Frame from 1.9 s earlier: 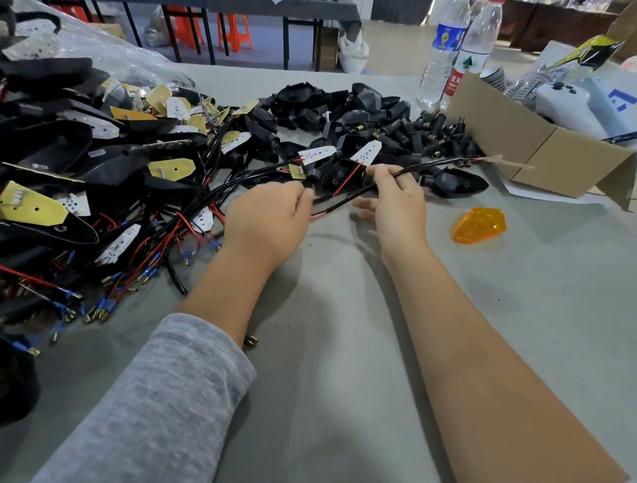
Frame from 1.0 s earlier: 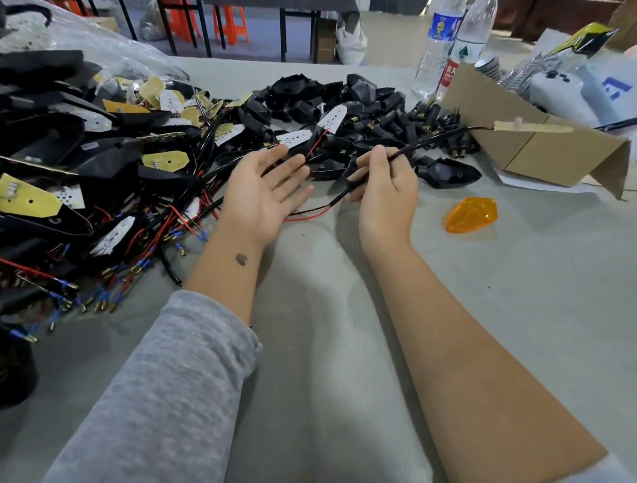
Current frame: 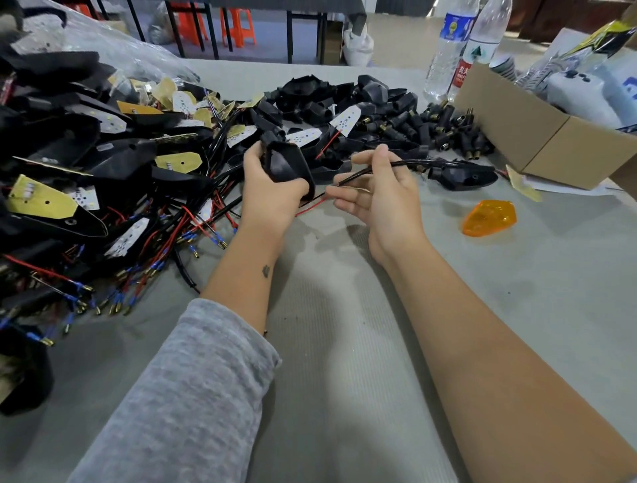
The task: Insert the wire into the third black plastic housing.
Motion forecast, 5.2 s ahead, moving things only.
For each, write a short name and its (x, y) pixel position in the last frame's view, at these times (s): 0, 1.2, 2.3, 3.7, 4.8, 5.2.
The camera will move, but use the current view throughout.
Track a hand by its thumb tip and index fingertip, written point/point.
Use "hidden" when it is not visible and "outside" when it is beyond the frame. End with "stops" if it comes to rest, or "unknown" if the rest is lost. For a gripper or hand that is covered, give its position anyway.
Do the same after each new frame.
white LED board with black cable: (523, 183) (517, 216) (554, 238) (552, 239) (526, 235) (508, 217)
black plastic housing: (287, 164) (292, 158) (310, 160) (340, 175) (353, 163) (355, 158)
left hand: (308, 189)/(276, 147) (320, 169)/(282, 149) (326, 178)/(310, 163) (342, 167)/(350, 168) (303, 148)/(333, 147) (304, 145)/(328, 150)
right hand: (378, 148)/(354, 162) (361, 165)/(356, 167) (359, 173)/(354, 167) (349, 172)/(356, 165) (376, 149)/(350, 161) (376, 153)/(355, 161)

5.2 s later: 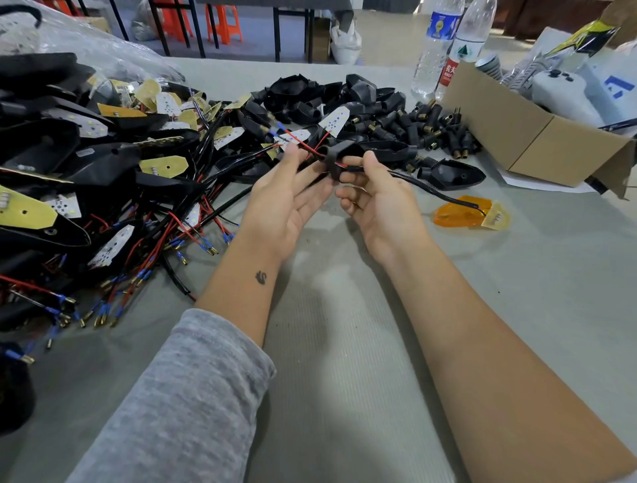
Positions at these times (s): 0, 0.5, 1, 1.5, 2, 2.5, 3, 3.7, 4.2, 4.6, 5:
white LED board with black cable: (496, 216) (469, 212) (446, 189) (417, 164) (344, 129) (364, 166) (329, 175) (341, 175) (333, 178) (310, 192) (304, 206)
black plastic housing: (343, 159) (337, 169) (341, 168) (342, 167) (302, 152) (315, 162) (327, 178) (335, 175) (334, 177) (314, 190) (308, 209)
left hand: (292, 146)/(316, 151) (277, 147)/(304, 140) (289, 149)/(319, 150) (311, 161)/(333, 158) (244, 151)/(276, 148) (259, 155)/(281, 159) (293, 160)/(302, 155) (300, 159)/(314, 156) (287, 155)/(300, 160) (274, 155)/(295, 162) (269, 159)/(294, 166)
right hand: (364, 154)/(343, 162) (360, 157)/(347, 164) (354, 156)/(342, 165) (356, 155)/(335, 169) (354, 163)/(344, 190) (364, 173)/(366, 173) (337, 170)/(332, 185) (352, 171)/(346, 191) (340, 169)/(353, 178) (317, 181)/(320, 198) (303, 194)/(317, 216)

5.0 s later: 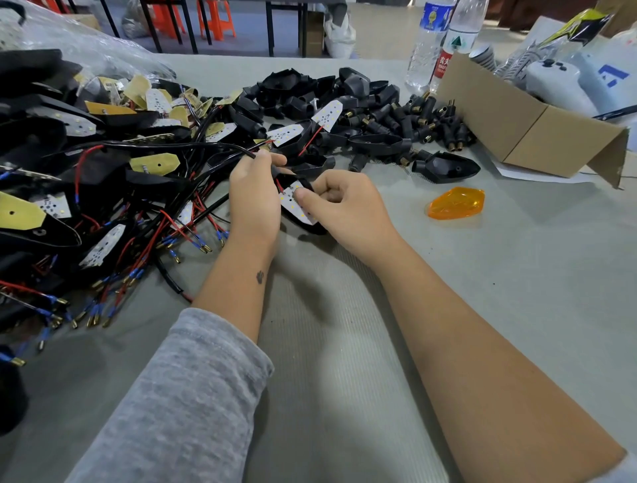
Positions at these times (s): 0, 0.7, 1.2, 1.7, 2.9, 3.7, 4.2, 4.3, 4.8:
white LED board with black cable: (298, 202) (350, 256) (344, 252) (349, 261) (376, 299) (375, 303) (341, 351) (341, 352) (336, 353)
black plastic housing: (303, 205) (349, 255) (344, 251) (345, 262) (363, 290) (363, 298) (344, 342) stops
black stalk with brass thread: (358, 162) (358, 162) (358, 162) (358, 162) (358, 162) (358, 162) (358, 162) (358, 162) (356, 179)
left hand: (262, 155)/(287, 162) (354, 191)/(354, 219) (360, 195)/(341, 227) (321, 165)/(334, 207) (216, 135)/(233, 131) (245, 155)/(256, 153) (288, 167)/(302, 171) (288, 167)/(301, 170) (288, 168)/(297, 163)
right hand: (296, 189)/(311, 212) (345, 158)/(333, 170) (363, 153)/(347, 161) (364, 154)/(349, 165) (285, 205)/(290, 230) (330, 181)/(324, 202) (345, 188)/(354, 150) (337, 185)/(347, 158) (359, 190)/(367, 187)

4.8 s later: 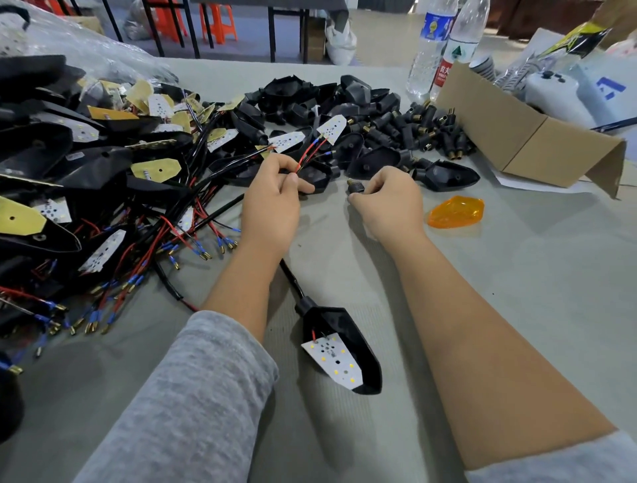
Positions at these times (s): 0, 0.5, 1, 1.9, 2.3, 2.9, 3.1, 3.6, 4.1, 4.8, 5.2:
white LED board with black cable: (334, 361) (338, 370) (337, 374) (345, 402) (344, 404) (344, 406) (344, 406) (345, 409) (345, 409) (335, 414) (329, 410)
black plastic housing: (341, 348) (343, 348) (342, 350) (350, 371) (350, 373) (350, 376) (350, 375) (351, 378) (352, 380) (347, 382) (344, 382)
black stalk with brass thread: (356, 188) (362, 173) (349, 169) (352, 169) (353, 169) (360, 172) (356, 171) (349, 167) (331, 178) (339, 178) (337, 182)
left hand: (289, 175)/(297, 170) (294, 175)/(297, 178) (304, 180)/(290, 196) (293, 182)/(312, 171) (319, 176)/(312, 194) (316, 172)/(309, 190) (310, 168)/(301, 189) (307, 164)/(303, 185) (293, 176)/(299, 175) (300, 192)/(293, 176) (314, 192)/(298, 173)
right hand: (359, 197)/(367, 194) (354, 173)/(358, 167) (338, 164)/(343, 168) (342, 163)/(346, 166) (349, 156)/(347, 162) (357, 154)/(349, 161) (349, 154)/(350, 163) (348, 159)/(345, 150) (325, 174)/(325, 166) (332, 177)/(339, 164) (350, 157)/(332, 165)

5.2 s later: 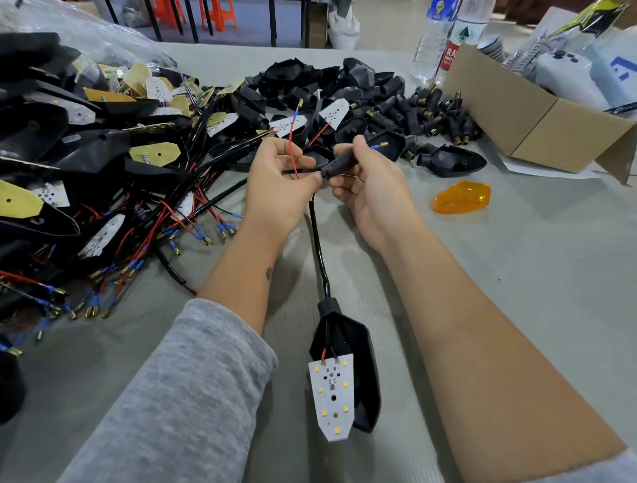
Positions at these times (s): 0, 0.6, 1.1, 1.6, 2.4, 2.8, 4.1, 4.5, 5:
white LED board with black cable: (332, 395) (326, 391) (314, 371) (310, 372) (317, 389) (321, 386) stops
black plastic housing: (347, 368) (347, 363) (344, 347) (343, 349) (348, 356) (350, 354) (350, 343) stops
black stalk with brass thread: (341, 163) (346, 161) (357, 158) (361, 156) (350, 159) (350, 157) (342, 157) (341, 159) (347, 158)
left hand: (317, 178)/(300, 157) (272, 146)/(290, 131) (304, 161)/(316, 149) (310, 163)/(321, 158) (318, 167)/(324, 164) (307, 159)/(315, 159) (322, 164)/(321, 167) (321, 177)/(326, 169) (331, 175)/(337, 182)
right hand: (354, 141)/(336, 149) (372, 146)/(343, 149) (385, 148)/(358, 144) (389, 150)/(363, 145) (376, 144)/(350, 146) (377, 143)/(349, 142) (349, 147)/(354, 145) (343, 150)/(351, 148) (344, 148)/(345, 141)

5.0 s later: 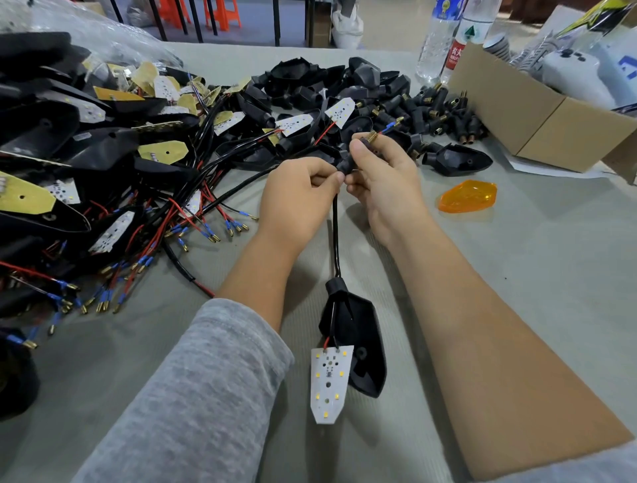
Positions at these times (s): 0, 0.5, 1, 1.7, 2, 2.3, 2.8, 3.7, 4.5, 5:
white LED board with black cable: (330, 382) (332, 355) (336, 327) (321, 316) (311, 287) (310, 287) (302, 281) (310, 220) (432, 127) (435, 117)
black plastic housing: (354, 340) (352, 328) (353, 321) (340, 318) (326, 293) (325, 292) (315, 286) (316, 228) (328, 203) (327, 190)
black stalk with brass thread: (353, 156) (352, 161) (366, 154) (355, 158) (374, 152) (374, 152) (354, 163) (377, 152) (375, 151) (359, 156)
left hand: (337, 174)/(343, 181) (342, 181)/(346, 194) (340, 185)/(345, 198) (340, 171)/(350, 188) (347, 183)/(354, 201) (346, 182)/(355, 200) (345, 177)/(354, 197) (338, 159)/(352, 185) (337, 160)/(349, 162) (328, 154)/(327, 148)
right hand: (350, 147)/(351, 140) (351, 152)/(350, 145) (370, 142)/(368, 146) (358, 145)/(355, 148) (380, 138)/(377, 142) (377, 139)/(378, 148) (349, 149)/(348, 153) (376, 136)/(375, 142) (377, 135)/(380, 146) (359, 140)/(361, 146)

